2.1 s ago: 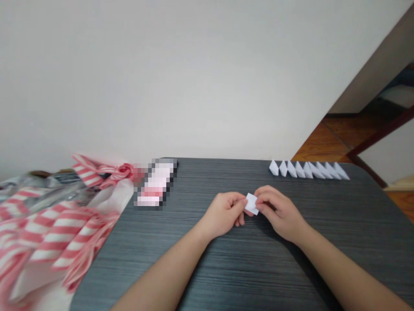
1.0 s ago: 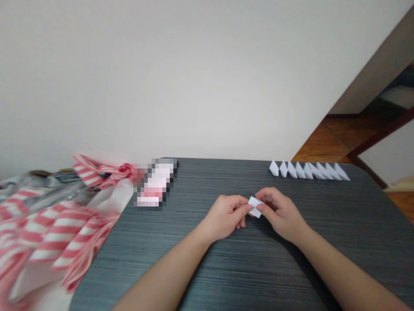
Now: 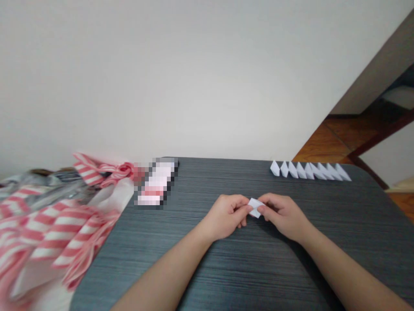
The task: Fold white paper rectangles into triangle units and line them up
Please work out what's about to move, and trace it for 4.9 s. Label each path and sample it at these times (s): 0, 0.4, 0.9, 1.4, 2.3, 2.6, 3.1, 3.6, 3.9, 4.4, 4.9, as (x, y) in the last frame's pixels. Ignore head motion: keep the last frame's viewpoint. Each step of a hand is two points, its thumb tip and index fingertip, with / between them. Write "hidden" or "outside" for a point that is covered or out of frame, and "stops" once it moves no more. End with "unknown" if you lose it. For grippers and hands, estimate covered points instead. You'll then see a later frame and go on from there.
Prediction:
right hand: (258, 207)/(256, 211) (258, 206)/(261, 215) (257, 206)/(258, 215) (259, 201)/(266, 215) (260, 202)/(265, 217) (259, 202)/(264, 217) (256, 208)/(256, 214) (254, 208)/(258, 218) (257, 205)/(259, 216) (256, 208)/(258, 220) (259, 203)/(263, 216)

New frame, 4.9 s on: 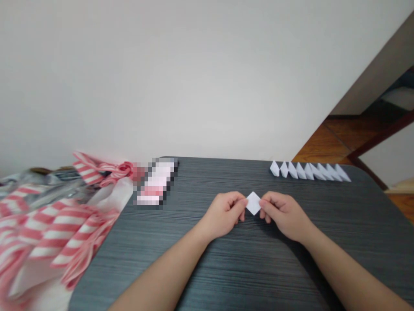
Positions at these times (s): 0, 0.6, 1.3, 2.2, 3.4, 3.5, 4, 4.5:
left hand: (248, 201)/(244, 218) (246, 200)/(242, 216) (248, 199)/(249, 203) (250, 201)/(252, 210) (250, 200)/(250, 211) (251, 201)/(249, 212) (254, 207)/(256, 214) (251, 205)/(255, 215)
right hand: (259, 203)/(262, 216) (259, 203)/(261, 215) (260, 205)/(260, 213) (260, 205)/(258, 210) (255, 215)/(248, 209) (254, 215)/(249, 210) (257, 205)/(258, 210) (254, 205)/(255, 212)

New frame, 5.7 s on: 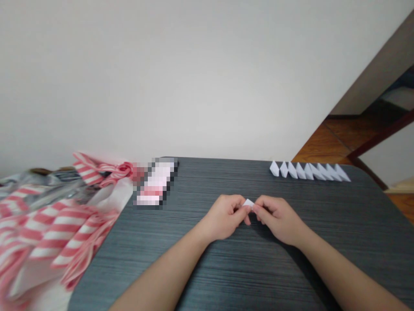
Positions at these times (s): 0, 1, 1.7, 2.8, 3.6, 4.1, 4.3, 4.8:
left hand: (250, 208)/(249, 222) (248, 203)/(247, 217) (250, 204)/(251, 211) (256, 213)/(258, 213) (256, 211)/(255, 212) (252, 205)/(255, 199) (251, 203)/(254, 202) (254, 207)/(252, 212)
right hand: (253, 207)/(259, 219) (259, 202)/(263, 214) (255, 209)/(260, 221) (256, 203)/(257, 212) (254, 209)/(250, 203) (259, 204)/(250, 203) (261, 203)/(252, 204) (255, 212)/(253, 198)

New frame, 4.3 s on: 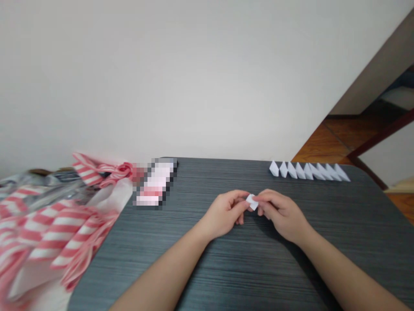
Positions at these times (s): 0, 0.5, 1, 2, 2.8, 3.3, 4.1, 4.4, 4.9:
white folded paper piece: (252, 202) (252, 204) (253, 205) (255, 208) (252, 210) (251, 213) (252, 212) (251, 214) (251, 209)
left hand: (251, 203)/(253, 201) (254, 206)/(252, 211) (252, 206)/(249, 213) (254, 209)/(252, 213) (251, 206)/(249, 215) (251, 206)/(248, 216) (251, 206)/(250, 217) (249, 205)/(249, 216) (247, 202)/(246, 213)
right hand: (261, 203)/(252, 204) (255, 211)/(253, 197) (253, 208)/(254, 216) (250, 213)/(260, 225) (250, 212)/(255, 224) (254, 210)/(258, 220) (254, 207)/(257, 217) (253, 208)/(257, 218) (255, 205)/(258, 213)

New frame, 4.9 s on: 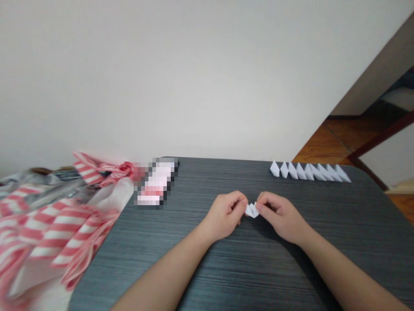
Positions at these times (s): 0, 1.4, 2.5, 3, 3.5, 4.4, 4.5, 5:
white folded paper piece: (252, 210) (254, 199) (254, 205) stops
left hand: (248, 203)/(247, 214) (246, 197)/(250, 201) (252, 205)/(250, 211) (252, 206)/(250, 212) (251, 205)/(248, 217) (250, 204)/(249, 215) (251, 205)/(250, 216) (248, 202)/(245, 214)
right hand: (256, 206)/(259, 214) (265, 200)/(262, 205) (254, 210)/(253, 211) (255, 207)/(255, 214) (254, 209)/(254, 216) (254, 208)/(255, 218) (254, 206)/(256, 219) (257, 204)/(261, 215)

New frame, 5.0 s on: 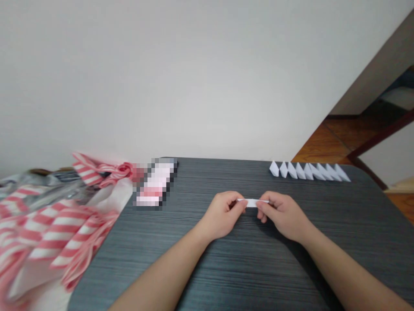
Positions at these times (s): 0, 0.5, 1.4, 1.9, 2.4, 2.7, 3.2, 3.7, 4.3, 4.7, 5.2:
left hand: (247, 202)/(244, 214) (245, 199)/(243, 212) (251, 204)/(250, 209) (250, 206)/(247, 214) (246, 200)/(242, 212) (243, 198)/(240, 209) (242, 196)/(240, 208) (248, 204)/(247, 210) (245, 199)/(248, 195) (249, 204)/(253, 205) (245, 206)/(248, 209)
right hand: (256, 204)/(260, 215) (260, 202)/(258, 208) (256, 208)/(260, 218) (255, 207)/(257, 216) (257, 204)/(260, 217) (258, 201)/(261, 214) (261, 197)/(261, 211) (257, 205)/(261, 218) (259, 201)/(260, 210) (258, 199)/(256, 207) (258, 201)/(254, 207)

